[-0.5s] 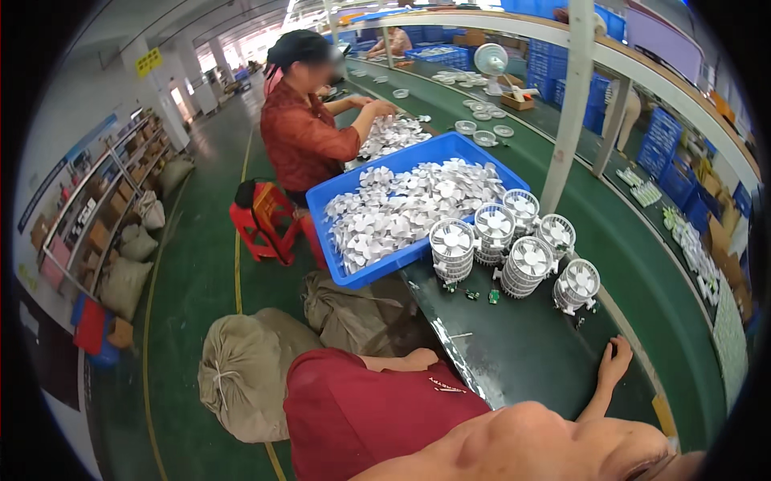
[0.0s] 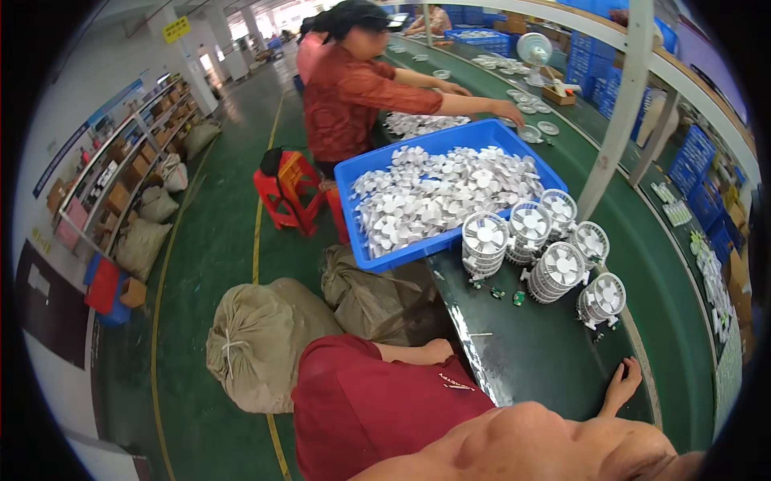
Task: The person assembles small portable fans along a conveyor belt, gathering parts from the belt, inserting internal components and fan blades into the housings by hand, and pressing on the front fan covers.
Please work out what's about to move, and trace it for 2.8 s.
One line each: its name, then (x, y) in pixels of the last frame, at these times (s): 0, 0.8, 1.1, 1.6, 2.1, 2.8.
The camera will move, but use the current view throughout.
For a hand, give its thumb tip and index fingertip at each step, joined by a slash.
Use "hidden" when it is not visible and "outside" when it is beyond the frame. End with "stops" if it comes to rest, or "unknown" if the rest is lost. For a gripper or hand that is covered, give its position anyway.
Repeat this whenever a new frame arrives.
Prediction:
left hand: (444, 359)/(443, 357) (436, 362)/(444, 355) (424, 357)/(434, 351) (481, 360)/(481, 359) (543, 381)/(546, 376) (548, 382)/(546, 376)
right hand: (621, 367)/(625, 361) (622, 367)/(626, 362) (622, 368)/(627, 362) (621, 360)/(621, 354) (553, 381)/(555, 378) (553, 385)/(555, 385)

